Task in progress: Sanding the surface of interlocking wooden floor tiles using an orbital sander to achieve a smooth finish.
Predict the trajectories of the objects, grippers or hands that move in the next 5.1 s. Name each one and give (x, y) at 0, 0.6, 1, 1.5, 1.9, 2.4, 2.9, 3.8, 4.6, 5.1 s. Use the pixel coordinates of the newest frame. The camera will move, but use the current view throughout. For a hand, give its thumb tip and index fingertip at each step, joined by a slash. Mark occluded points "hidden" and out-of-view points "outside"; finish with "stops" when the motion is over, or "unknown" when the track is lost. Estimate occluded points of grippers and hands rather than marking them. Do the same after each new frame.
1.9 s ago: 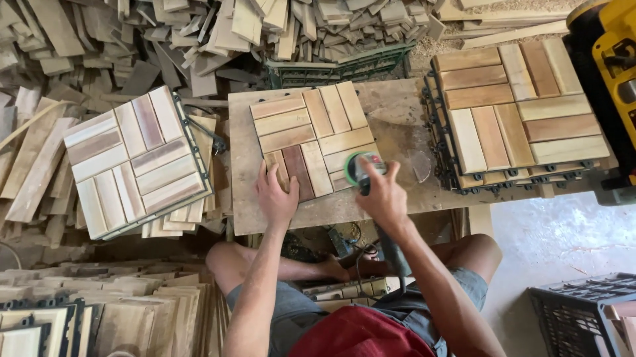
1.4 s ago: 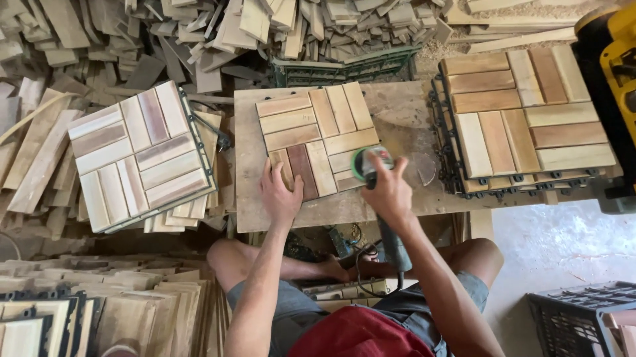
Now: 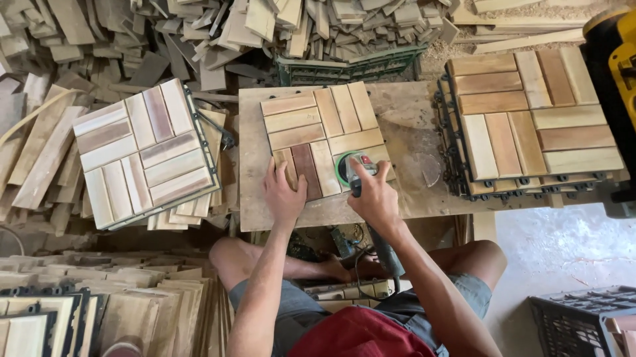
corded power sander with green pad: (358, 181) (383, 176) (373, 180) (382, 178) (377, 179) (382, 178) (386, 180) (372, 186) (361, 185) (363, 185)
right hand: (354, 198)/(352, 162) (377, 189)/(382, 156) (369, 195)/(371, 160) (379, 193)/(382, 158) (374, 195)/(376, 159) (378, 192)/(381, 158) (381, 195)/(386, 160) (371, 203)/(371, 168) (360, 201)/(358, 167) (360, 202)/(358, 167)

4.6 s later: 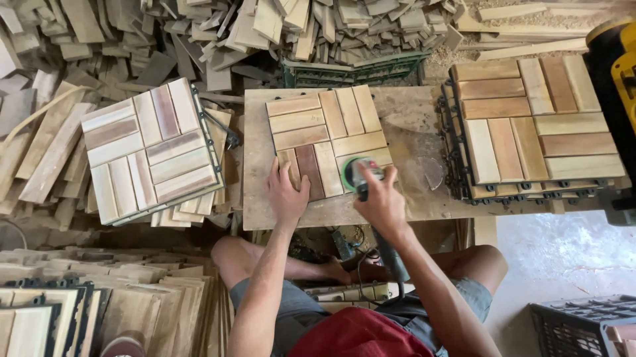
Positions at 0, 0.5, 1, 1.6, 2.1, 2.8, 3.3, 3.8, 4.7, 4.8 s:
corded power sander with green pad: (363, 186) (365, 186) (385, 182) (401, 177) (399, 176) (393, 180) (391, 178) (367, 180) (391, 174) (394, 174)
right hand: (362, 202)/(361, 169) (362, 203)/(360, 169) (382, 198)/(383, 164) (395, 190)/(400, 158) (393, 189)/(397, 156) (389, 194)/(390, 160) (386, 192)/(387, 158) (364, 194)/(362, 160) (385, 187)/(390, 155) (388, 185)/(393, 154)

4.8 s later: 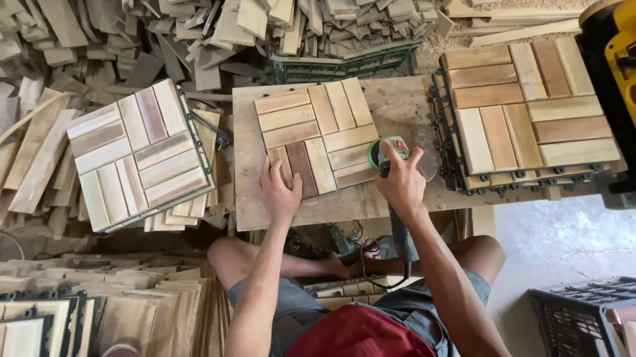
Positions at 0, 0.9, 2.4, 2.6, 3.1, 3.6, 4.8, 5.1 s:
corded power sander with green pad: (387, 167) (378, 170) (399, 168) (400, 174) (402, 178) (401, 181) (400, 177) (370, 182)
right hand: (381, 178)/(385, 146) (376, 184)/(375, 151) (393, 179)/(398, 146) (393, 186)/(398, 152) (397, 191)/(401, 156) (394, 198)/(398, 159) (391, 192)/(398, 156) (367, 199)/(365, 164)

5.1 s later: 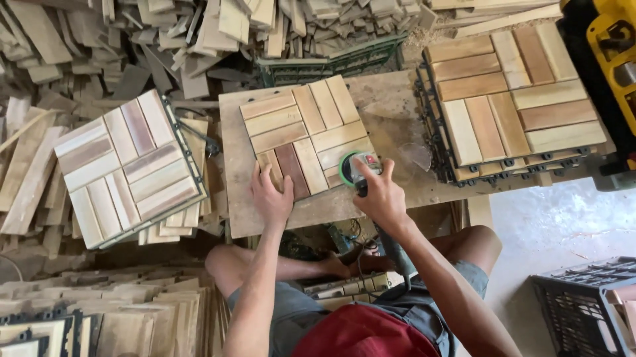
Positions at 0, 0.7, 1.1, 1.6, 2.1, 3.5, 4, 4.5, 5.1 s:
corded power sander with green pad: (362, 181) (350, 174) (346, 175) (378, 164) (333, 175) (366, 164) (353, 167) (363, 163) (369, 161)
right hand: (359, 198)/(355, 164) (350, 189)/(344, 154) (346, 191)/(339, 157) (377, 178)/(377, 145) (334, 193)/(325, 159) (362, 178)/(363, 143) (351, 181)/(349, 146) (360, 177)/(360, 143) (366, 174)/(366, 140)

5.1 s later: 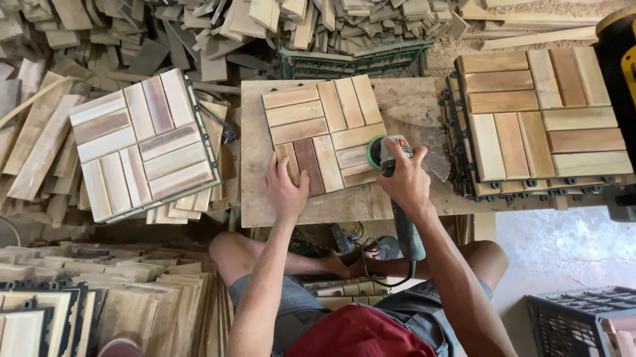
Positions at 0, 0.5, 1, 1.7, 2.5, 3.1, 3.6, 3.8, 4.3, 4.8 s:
corded power sander with green pad: (389, 165) (384, 166) (373, 169) (383, 169) (392, 168) (351, 176) (381, 170) (396, 166) (389, 164) (353, 175)
right hand: (384, 177)/(389, 143) (381, 180)/(385, 145) (370, 182)/(372, 147) (381, 183)/(385, 149) (389, 182)/(394, 150) (349, 193)/(345, 155) (379, 186)/(380, 151) (394, 178)/(398, 146) (386, 175)/(392, 144) (351, 192)/(347, 157)

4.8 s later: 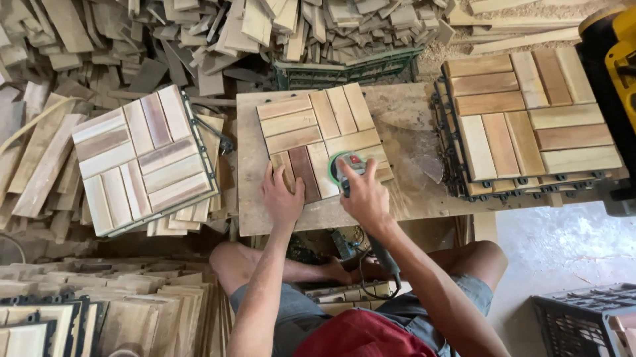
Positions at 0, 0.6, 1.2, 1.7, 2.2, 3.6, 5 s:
corded power sander with green pad: (347, 180) (395, 172) (353, 183) (378, 176) (363, 178) (384, 169) (362, 174)
right hand: (346, 198)/(341, 163) (390, 184)/(394, 151) (351, 198)/(347, 162) (374, 191)/(378, 158) (360, 194)/(359, 159) (380, 182)/(384, 151) (362, 188)/(360, 155)

